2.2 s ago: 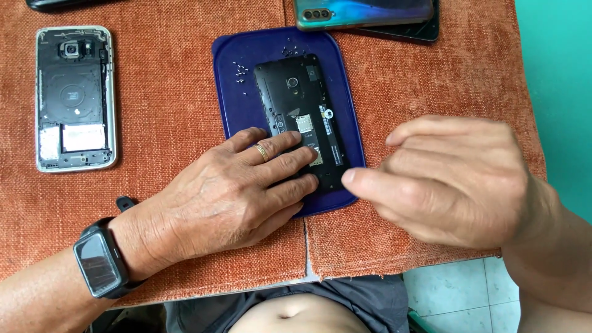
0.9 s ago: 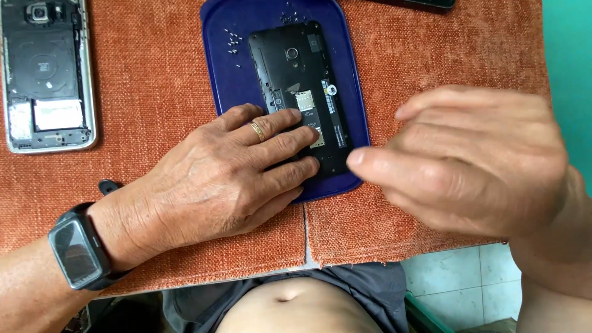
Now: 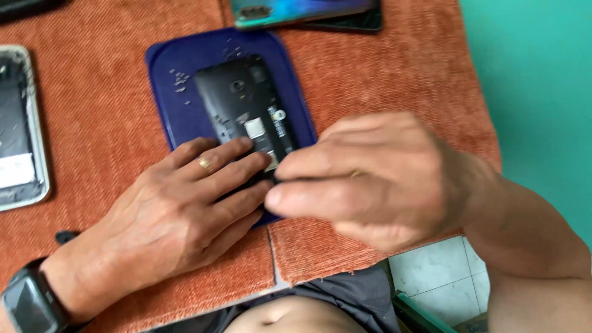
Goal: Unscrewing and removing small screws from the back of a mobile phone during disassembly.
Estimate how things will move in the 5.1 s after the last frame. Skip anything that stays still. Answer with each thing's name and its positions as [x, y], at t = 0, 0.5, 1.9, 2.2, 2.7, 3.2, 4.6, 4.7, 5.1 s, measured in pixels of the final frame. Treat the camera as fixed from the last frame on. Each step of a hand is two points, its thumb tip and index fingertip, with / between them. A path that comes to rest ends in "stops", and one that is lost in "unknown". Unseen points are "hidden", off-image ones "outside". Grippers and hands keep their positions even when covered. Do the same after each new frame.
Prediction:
brass precision screwdriver: [356, 174] [359, 184] hidden [318, 182] [307, 186] [370, 177] hidden hidden hidden
right hand: [310, 189]/[279, 195] [312, 208]/[279, 202] [330, 172]/[297, 182] [309, 156]/[303, 155] [304, 168]/[299, 164] [312, 189]/[291, 189] [301, 191]/[289, 188] [305, 189]/[289, 186] [308, 180]/[292, 183]

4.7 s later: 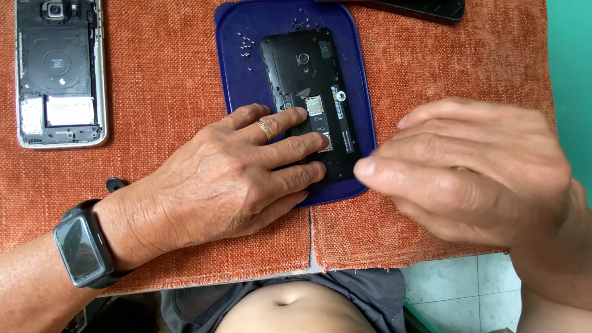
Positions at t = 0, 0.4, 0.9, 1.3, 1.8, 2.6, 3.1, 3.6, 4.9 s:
left hand: [308, 192]/[320, 169] [309, 192]/[320, 169] [308, 193]/[320, 169] [309, 192]/[321, 170] [308, 192]/[321, 170] [318, 207]/[331, 180] [311, 201]/[321, 176] [309, 196]/[321, 176] [308, 191]/[318, 167]
right hand: [376, 175]/[361, 169] [378, 166]/[364, 166] [387, 186]/[362, 184] [382, 177]/[362, 178] [370, 169]/[363, 169] [381, 187]/[367, 185] [372, 185]/[362, 176] [377, 178]/[363, 173] [381, 152]/[370, 155]

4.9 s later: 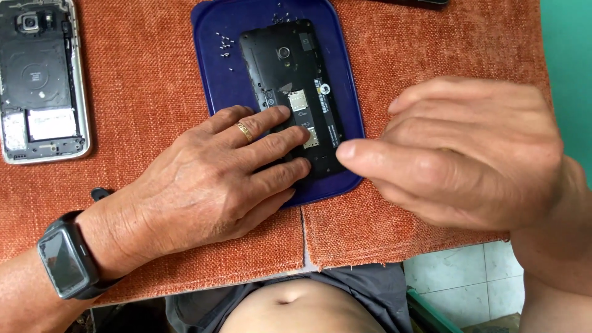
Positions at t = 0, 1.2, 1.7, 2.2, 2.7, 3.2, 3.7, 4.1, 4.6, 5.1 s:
brass precision screwdriver: hidden hidden hidden hidden [384, 162] [367, 171] [391, 169] [413, 168] [444, 166] hidden
right hand: [361, 144]/[348, 148] [360, 141]/[337, 153] [373, 147]/[361, 140] [391, 152]/[369, 151] [391, 121]/[366, 122] [370, 154]/[362, 142] [386, 184]/[356, 172] [387, 197]/[352, 186] [373, 196]/[352, 179] [387, 192]/[355, 185]

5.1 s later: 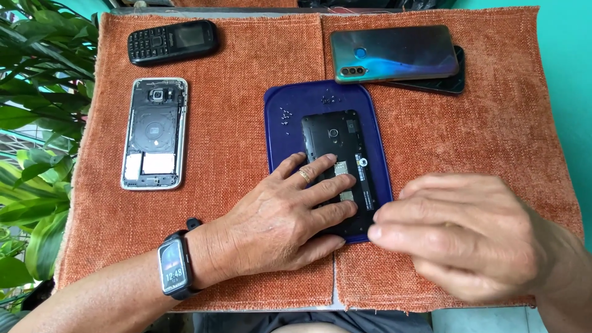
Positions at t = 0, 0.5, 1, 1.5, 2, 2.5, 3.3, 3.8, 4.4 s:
brass precision screwdriver: hidden hidden hidden hidden hidden [450, 221] [386, 229] [378, 229] [385, 229]
left hand: [341, 244]/[354, 209] [341, 244]/[353, 209] [341, 244]/[353, 208] [343, 243]/[353, 206] [344, 242]/[355, 206] [346, 241]/[353, 206] [310, 218]/[324, 208] stops
right hand: [403, 242]/[377, 233] [402, 243]/[376, 233] [391, 235]/[375, 221] [389, 224]/[380, 209] [397, 231]/[377, 223] [402, 239]/[377, 227] [406, 226]/[384, 215] [407, 226]/[382, 221] [396, 224]/[382, 216]

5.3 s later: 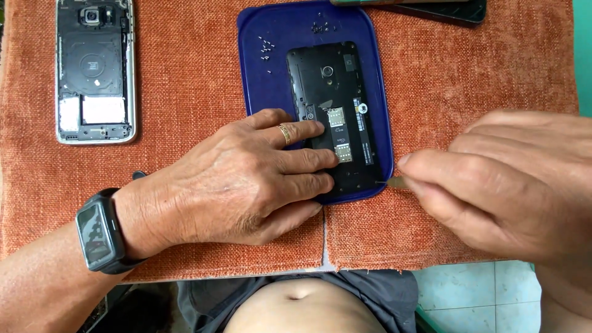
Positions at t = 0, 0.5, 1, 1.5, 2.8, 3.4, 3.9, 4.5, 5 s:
black smartphone with back cover removed: [335, 120] [335, 120] [335, 120] [335, 120] [335, 120] [335, 120] [328, 79] [340, 101] [341, 98]
brass precision screwdriver: [400, 182] [397, 181] [395, 180] [491, 177] outside [471, 29] [434, 67] [446, 61] [482, 35]
left hand: [322, 207]/[329, 185] [318, 227]/[327, 191] [321, 221]/[326, 186] [322, 218]/[325, 188] [341, 24]/[317, 28] outside/[226, 10] [376, 118]/[341, 89] [344, 151]/[339, 78] [333, 114]/[338, 98]
right hand: [401, 163]/[400, 162] [406, 167]/[384, 160] [392, 173]/[390, 145] [418, 185]/[388, 179] outside outside [427, 19]/outside [444, 14]/outside outside

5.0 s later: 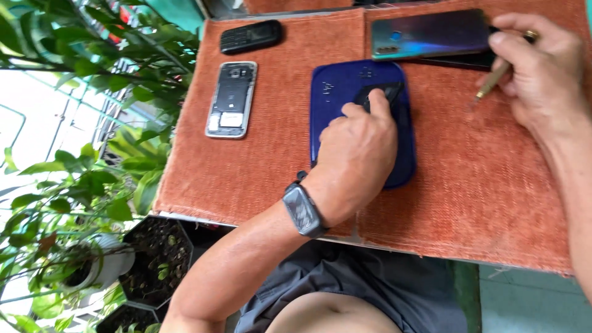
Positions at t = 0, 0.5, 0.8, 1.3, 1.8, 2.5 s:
black smartphone with back cover removed: [375, 106] [276, 68] [285, 82] [277, 100] stops
silver-framed smartphone with exposed internals: [232, 100] [232, 100] [232, 100] [232, 100] [236, 97] [349, 144]
brass precision screwdriver: [500, 72] [489, 77] [488, 75] stops
left hand: [370, 118]/[374, 108] [265, 96]/[266, 84] [284, 88]/[284, 89] [261, 78]/[257, 83] [248, 106]/[231, 72] [322, 168]/[337, 110]
right hand: [490, 39]/[493, 23] [480, 43]/[482, 29] [484, 40]/[488, 21] [490, 41]/[491, 27] [492, 38]/[488, 22] [490, 39]/[493, 44]

